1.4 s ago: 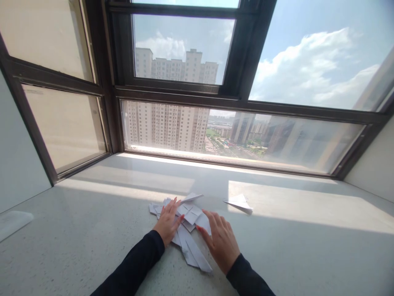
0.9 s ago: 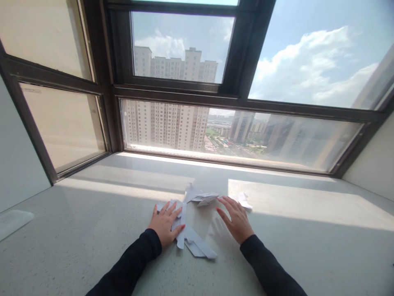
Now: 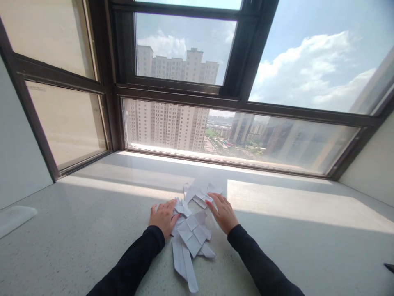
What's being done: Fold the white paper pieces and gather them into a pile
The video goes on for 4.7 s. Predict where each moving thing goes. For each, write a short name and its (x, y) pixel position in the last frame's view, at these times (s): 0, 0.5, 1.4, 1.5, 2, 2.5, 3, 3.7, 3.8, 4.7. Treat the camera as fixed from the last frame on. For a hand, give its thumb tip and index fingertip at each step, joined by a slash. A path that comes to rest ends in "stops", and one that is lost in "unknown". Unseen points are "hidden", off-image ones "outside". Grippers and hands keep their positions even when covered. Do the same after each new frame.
left hand: (179, 215)/(179, 203) (193, 238)/(190, 210) (185, 222)/(185, 207) (179, 213)/(179, 202) (195, 246)/(190, 212) (178, 210)/(169, 198) (183, 216)/(179, 202) (183, 222)/(181, 210) stops
right hand: (207, 204)/(207, 197) (208, 213)/(210, 219) (200, 233)/(198, 214) (203, 227)/(202, 211) (191, 202)/(190, 193) (209, 230)/(208, 207) (211, 220)/(211, 204) (210, 228)/(207, 215) stops

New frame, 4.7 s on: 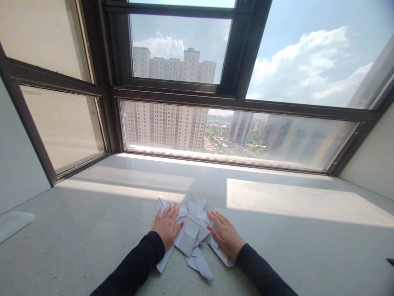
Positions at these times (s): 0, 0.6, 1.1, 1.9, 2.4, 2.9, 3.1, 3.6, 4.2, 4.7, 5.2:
left hand: (183, 223)/(180, 210) (182, 223)/(180, 211) (183, 223)/(180, 211) (182, 223)/(180, 210) (182, 223)/(180, 210) (189, 219)/(185, 202) (231, 248)/(227, 223) (189, 224)/(191, 210) (197, 232)/(190, 235) (196, 239)/(188, 241) (196, 239)/(188, 242)
right hand: (210, 228)/(206, 215) (210, 228)/(207, 215) (209, 229)/(207, 216) (209, 229)/(207, 216) (209, 229)/(206, 216) (225, 208)/(223, 199) (233, 205)/(231, 195) (225, 209)/(222, 198) (203, 230)/(210, 246) stops

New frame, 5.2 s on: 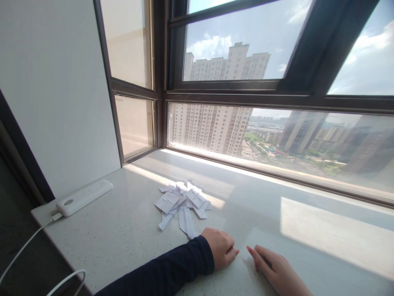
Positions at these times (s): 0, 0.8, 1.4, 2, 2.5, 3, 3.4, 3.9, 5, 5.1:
folded white paper square: (195, 198) (195, 198) (195, 198) (195, 198) (245, 237) (247, 233) (278, 227) (223, 212) (243, 237) (243, 241)
folded white paper square: hidden hidden hidden hidden (246, 254) (249, 250) (257, 245) (266, 237) (251, 246) (252, 247)
folded white paper square: (167, 201) (167, 201) (167, 201) (159, 202) (183, 212) (217, 227) (234, 232) stops
left hand: (238, 254)/(228, 253) (238, 254)/(228, 253) (238, 255)/(227, 254) (189, 194)/(183, 187) (226, 220)/(222, 207) (212, 239)/(210, 209) (219, 219)/(219, 207) (224, 210)/(216, 196) (245, 255)/(245, 224) (247, 253)/(248, 227)
right hand: (249, 252)/(260, 272) (249, 251)/(260, 272) (249, 251)/(260, 272) (249, 249)/(258, 270) (257, 237)/(261, 251) (256, 239)/(260, 222) (288, 234)/(302, 223) (259, 235)/(266, 225) (258, 238)/(256, 235) (253, 238)/(252, 237)

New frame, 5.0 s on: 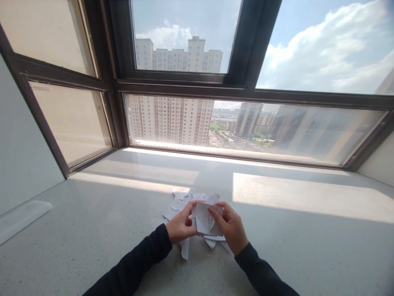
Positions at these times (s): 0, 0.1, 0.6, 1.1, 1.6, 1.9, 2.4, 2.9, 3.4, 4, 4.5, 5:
folded white paper square: (201, 215) (201, 219) (184, 193) (165, 181) (170, 180) (185, 185) hidden hidden hidden hidden hidden hidden
folded white paper square: (188, 215) (188, 215) (188, 215) (188, 215) (182, 206) (200, 212) (205, 214) (204, 214) (250, 201) stops
white paper airplane: (214, 238) (214, 238) (214, 238) (214, 238) (214, 238) (214, 238) (214, 238) (214, 238) (214, 238) (214, 238) (219, 235) (207, 216)
white paper airplane: hidden hidden hidden hidden hidden hidden hidden hidden (193, 207) (193, 209) (187, 190) (199, 218)
left hand: (204, 230)/(204, 203) (204, 228)/(206, 205) (184, 199)/(186, 189) (171, 190)/(168, 180) (182, 202)/(172, 178) (192, 204)/(186, 183) (203, 225)/(194, 191) (203, 221)/(196, 193) (182, 199)/(185, 193) (183, 209)/(187, 201) (182, 197)/(181, 197) (203, 221)/(206, 225)
right hand: (213, 211)/(213, 209) (210, 213)/(210, 212) (224, 204)/(226, 198) (227, 207)/(229, 205) (203, 214)/(205, 202) (208, 212)/(208, 212) (213, 211)/(213, 208) (210, 210)/(212, 207) (258, 200)/(259, 200) (205, 209)/(208, 211) (212, 221)/(221, 218) (205, 219)/(206, 219)

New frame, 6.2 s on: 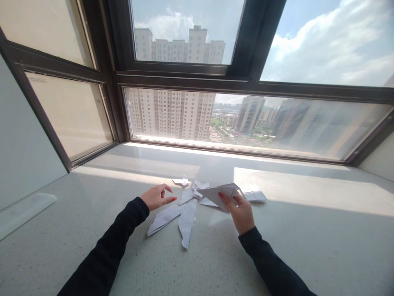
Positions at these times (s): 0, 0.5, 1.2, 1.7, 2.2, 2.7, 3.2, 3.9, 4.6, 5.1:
white paper airplane: (220, 194) (227, 191) (219, 199) (211, 199) (212, 200) (209, 203) (209, 202) (209, 201) (266, 215) (266, 213)
white paper boat: (164, 220) (173, 203) (163, 199) stops
left hand: (177, 200)/(173, 196) (172, 205)/(174, 199) (193, 206)/(191, 201) (198, 205)/(202, 196) (199, 204)/(203, 198) (198, 202)/(201, 201) (199, 204)/(202, 201) (202, 208)/(202, 202) (194, 201)/(198, 198) (174, 190)/(178, 187)
right hand: (221, 196)/(220, 193) (230, 191)/(230, 189) (220, 197)/(221, 196) (215, 200)/(213, 195) (214, 201)/(212, 197) (212, 202)/(210, 198) (213, 201)/(213, 201) (214, 202)/(211, 201) (267, 215)/(283, 223) unknown

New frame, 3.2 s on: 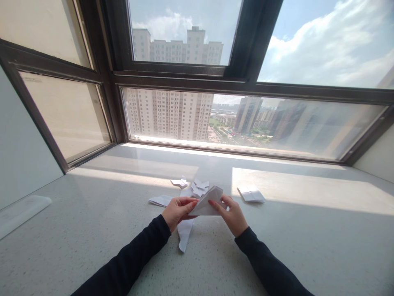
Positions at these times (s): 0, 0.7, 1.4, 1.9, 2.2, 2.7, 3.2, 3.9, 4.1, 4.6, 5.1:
white paper airplane: (207, 203) (207, 202) (264, 215) stops
white paper boat: (185, 234) (185, 234) (185, 234) (185, 234) (185, 234) (188, 229) (197, 226) (199, 218) (204, 208) (213, 205) (208, 206)
white paper boat: (161, 201) (161, 201) (161, 201) (161, 201) (173, 204) (168, 219) (182, 214) (191, 222) hidden hidden hidden
white paper boat: (186, 192) (186, 192) (186, 192) (186, 192) (186, 192) (186, 192) (186, 192) (186, 192) (185, 200) (184, 217) (181, 195)
white paper ninja star: (199, 188) (199, 188) (199, 188) (199, 188) (199, 188) (199, 188) (199, 188) (199, 188) (197, 190) (197, 209) hidden
left hand: (198, 205)/(200, 202) (200, 209)/(200, 203) (192, 202)/(196, 199) (172, 192)/(176, 188) (172, 204)/(169, 195) (178, 217)/(175, 205) (189, 200)/(191, 197) (204, 213)/(201, 193) (193, 203)/(194, 190) (189, 215)/(184, 201) (179, 194)/(177, 194)
right hand: (212, 202)/(211, 202) (212, 203)/(210, 202) (265, 215)/(280, 223) unknown

